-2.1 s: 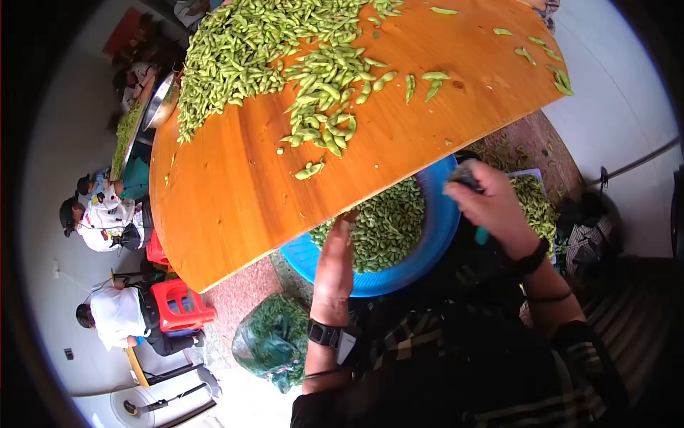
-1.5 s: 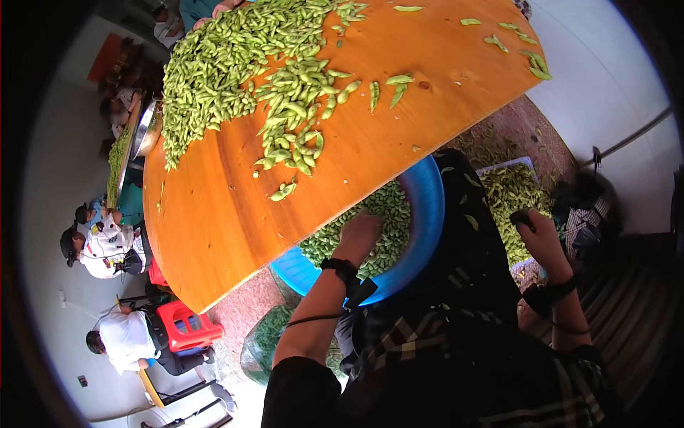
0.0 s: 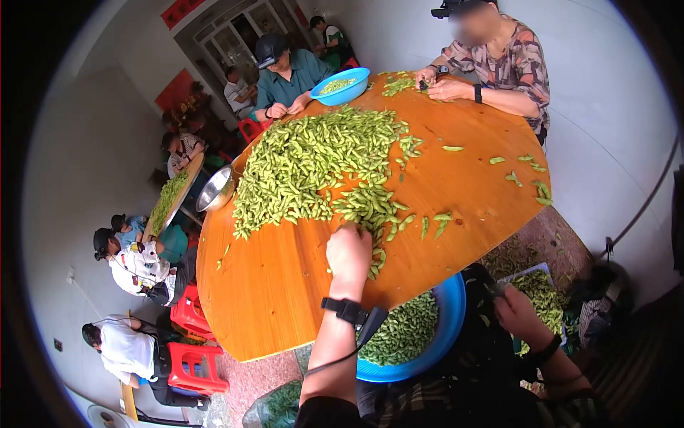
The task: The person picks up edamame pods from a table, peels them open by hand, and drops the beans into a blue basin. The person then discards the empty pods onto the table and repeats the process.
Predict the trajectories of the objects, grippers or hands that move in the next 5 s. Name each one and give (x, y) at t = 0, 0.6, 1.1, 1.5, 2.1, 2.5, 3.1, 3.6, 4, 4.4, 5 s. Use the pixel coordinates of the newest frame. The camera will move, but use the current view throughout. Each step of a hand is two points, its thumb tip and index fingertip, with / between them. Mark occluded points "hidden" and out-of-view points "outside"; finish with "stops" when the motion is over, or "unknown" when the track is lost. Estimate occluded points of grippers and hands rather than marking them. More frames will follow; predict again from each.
small knife with teal handle: (496, 291) (426, 314) (429, 323) (427, 323) (419, 322) (423, 325) (422, 322) (416, 331) (462, 309) (514, 299) (421, 303)
green edamame pod: hidden (408, 307) (410, 317) (412, 321) (402, 321) (402, 322) (405, 321) (404, 326) (447, 311) hidden hidden
left hand: (365, 231)/(357, 235) (407, 318)/(406, 292) (412, 327)/(410, 303) (413, 332)/(413, 313) (395, 319)/(404, 313) (407, 324)/(407, 320) (404, 327)/(410, 330) (403, 331)/(407, 330) (406, 344)/(407, 332) (371, 266)/(371, 260) (398, 307)/(401, 291)
right hand: (499, 300)/(495, 301) (421, 319)/(427, 329) (423, 330)/(426, 339) (424, 329)/(423, 335) (417, 327)/(421, 334) (417, 332)/(417, 334) (420, 327)/(422, 326) (416, 334)/(418, 340) (462, 316)/(457, 316) (511, 303)/(512, 306) (419, 309)/(418, 317)

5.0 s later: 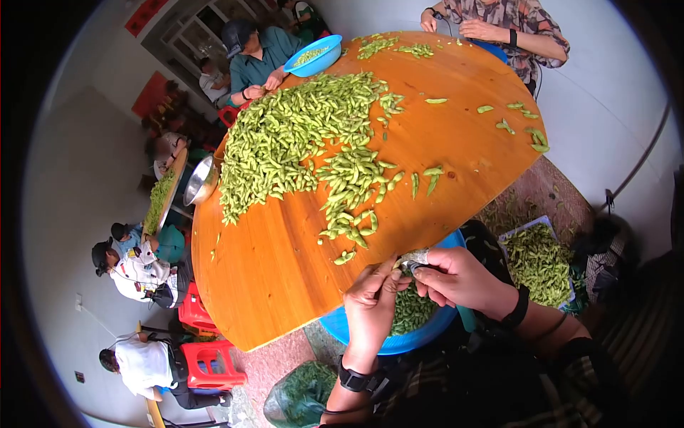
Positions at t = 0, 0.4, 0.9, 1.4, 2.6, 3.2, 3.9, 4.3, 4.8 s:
small knife with teal handle: (419, 266) (424, 284) (420, 285) (418, 290) (427, 287) (428, 287) (415, 284) (420, 295) (418, 289)
green edamame pod: (398, 264) (406, 280) (404, 286) (402, 294) (411, 294) (412, 292) (403, 293) (397, 278) (396, 279)
left hand: (395, 273)/(395, 255) (405, 290)/(400, 266) (405, 296)/(403, 279) (391, 297)/(402, 285) (401, 293)/(410, 288) (403, 296)/(402, 291) (410, 306)/(406, 298) (406, 302)/(401, 289) (407, 296)/(403, 289)
right hand: (417, 273)/(417, 282) (423, 292)/(430, 301) (420, 292)/(420, 300) (420, 295)/(416, 302) (415, 299)/(428, 297) (418, 296)/(435, 294) (404, 292)/(422, 294) (420, 300)/(426, 313) (416, 295)/(417, 303)

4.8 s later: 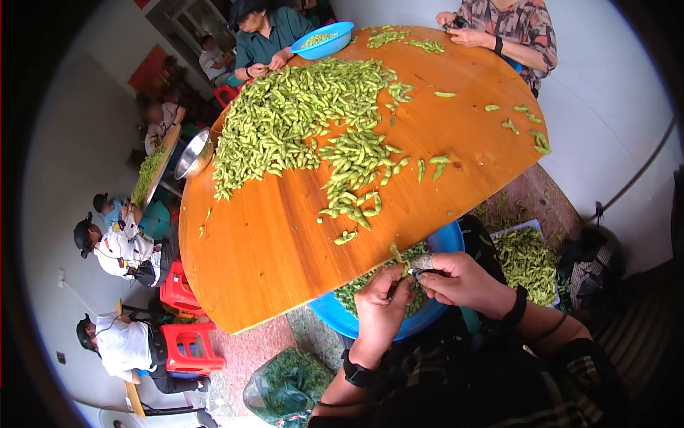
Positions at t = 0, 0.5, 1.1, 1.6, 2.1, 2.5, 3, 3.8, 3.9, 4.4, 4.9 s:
small knife with teal handle: (423, 272) (424, 249) (416, 224) (401, 252) (394, 269) (417, 251) (419, 267) (410, 284) (409, 288) (456, 244) (519, 231)
green edamame pod: (401, 261) (393, 254) (395, 225) (381, 248) (372, 265) (387, 263) (394, 273) (393, 297) (395, 304) (443, 250) hidden
left hand: (410, 280)/(406, 272) (389, 258)/(399, 247) (382, 234)/(391, 223) (371, 253)/(371, 252) (357, 270)/(362, 266) (373, 277)/(375, 271) (389, 280)/(390, 277) (391, 295)/(394, 312) (382, 288)/(394, 293) (386, 294)/(391, 281) (342, 243)/(337, 240)
right hand: (420, 278)/(421, 286) (423, 258)/(420, 264) (401, 232)/(390, 227) (386, 258)/(380, 248) (377, 278)/(374, 268) (398, 267)/(397, 234) (400, 283)/(408, 274) (399, 306)/(421, 300) (398, 309)/(412, 305) (449, 255)/(451, 244) (520, 240)/(523, 239)

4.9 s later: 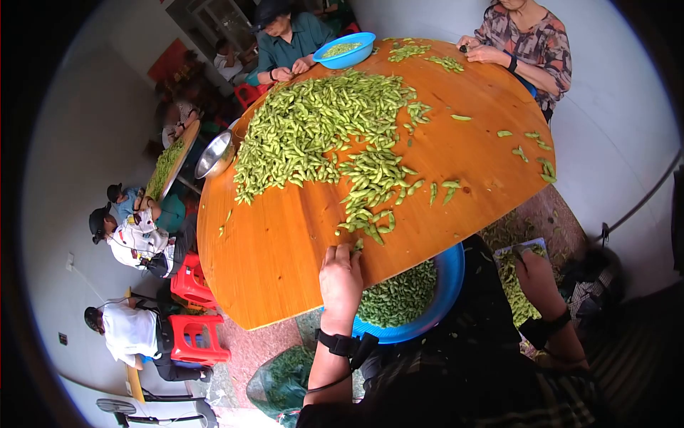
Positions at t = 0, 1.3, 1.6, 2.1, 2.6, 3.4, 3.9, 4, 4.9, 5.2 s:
small knife with teal handle: (518, 255) (415, 271) (411, 269) (408, 262) (408, 262) (409, 269) (413, 265) (410, 269) (418, 270) (417, 275)
green edamame pod: (357, 245) (399, 267) (395, 268) (390, 266) (396, 264) (395, 265) (393, 265) (388, 266) (403, 276) (399, 282)
left hand: (357, 256)/(352, 252) (401, 278)/(397, 253) (399, 277)/(397, 257) (382, 266)/(393, 254) (383, 264)/(386, 263) (392, 264)/(398, 255) (388, 270)/(396, 258) (392, 271)/(397, 257) (401, 279)/(398, 273) (403, 285)/(402, 280)
right hand: (518, 263)/(521, 262) (410, 277)/(417, 288) (405, 276)/(403, 279) (406, 272)/(401, 275) (405, 269)/(401, 262) (409, 276)/(405, 273) (409, 274)/(400, 272) (405, 275)/(398, 272) (407, 278)/(417, 277) (407, 286)/(419, 283)

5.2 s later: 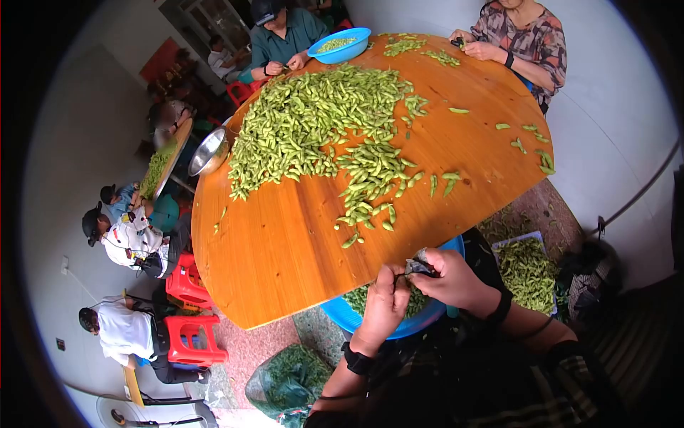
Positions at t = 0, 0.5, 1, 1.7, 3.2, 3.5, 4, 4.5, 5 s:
small knife with teal handle: (421, 267) (422, 263) (452, 201) (451, 213) (483, 220) (435, 234) (422, 242) (415, 237) (415, 232)
green edamame pod: (402, 275) (407, 279) (437, 229) hidden hidden hidden hidden hidden hidden
green edamame pod: hidden hidden hidden hidden hidden (410, 228) (403, 239) (398, 239) (398, 230)
left hand: (407, 278)/(405, 273) (404, 279)/(412, 275) (408, 209)/(405, 203) (438, 229)/(436, 227) (419, 197)/(416, 188) (413, 237)/(413, 224) (405, 247)/(404, 235) (391, 245)/(397, 238) (394, 233)/(398, 221)
right hand: (411, 279)/(423, 276) (413, 277)/(419, 276) (451, 210)/(446, 210) (440, 216)/(447, 215) (478, 226)/(470, 217) (428, 239)/(430, 251) (415, 248)/(409, 252) (410, 246)/(403, 248) (405, 240)/(397, 236)

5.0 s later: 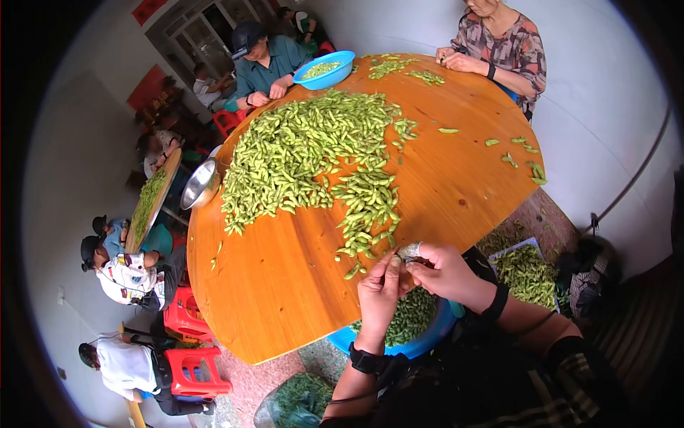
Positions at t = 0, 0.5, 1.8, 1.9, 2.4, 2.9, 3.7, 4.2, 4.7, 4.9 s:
small knife with teal handle: (418, 259) (424, 249) (464, 212) (454, 223) (427, 258) (424, 265) (420, 265) (462, 204) (431, 253) (427, 260)
green edamame pod: (401, 258) (405, 251) (442, 196) stops
green edamame pod: hidden hidden (397, 229) (398, 230) (416, 246) (414, 263) (405, 262) (460, 189) stops
left hand: (397, 262)/(400, 249) (386, 279)/(396, 271) (400, 257)/(394, 231) (401, 256)/(393, 232) (409, 265)/(405, 241) (406, 278)/(406, 259) (400, 269)/(402, 249) (391, 265)/(384, 262) (399, 257)/(404, 253) (400, 260)/(405, 252)
right hand: (409, 268)/(400, 264) (419, 258)/(410, 249) (459, 218)/(449, 210) (451, 231)/(440, 223) (424, 264)/(426, 274) (421, 273)/(414, 278) (416, 273)/(403, 266) (458, 208)/(457, 211) (430, 257)/(418, 257) (422, 265)/(416, 271)

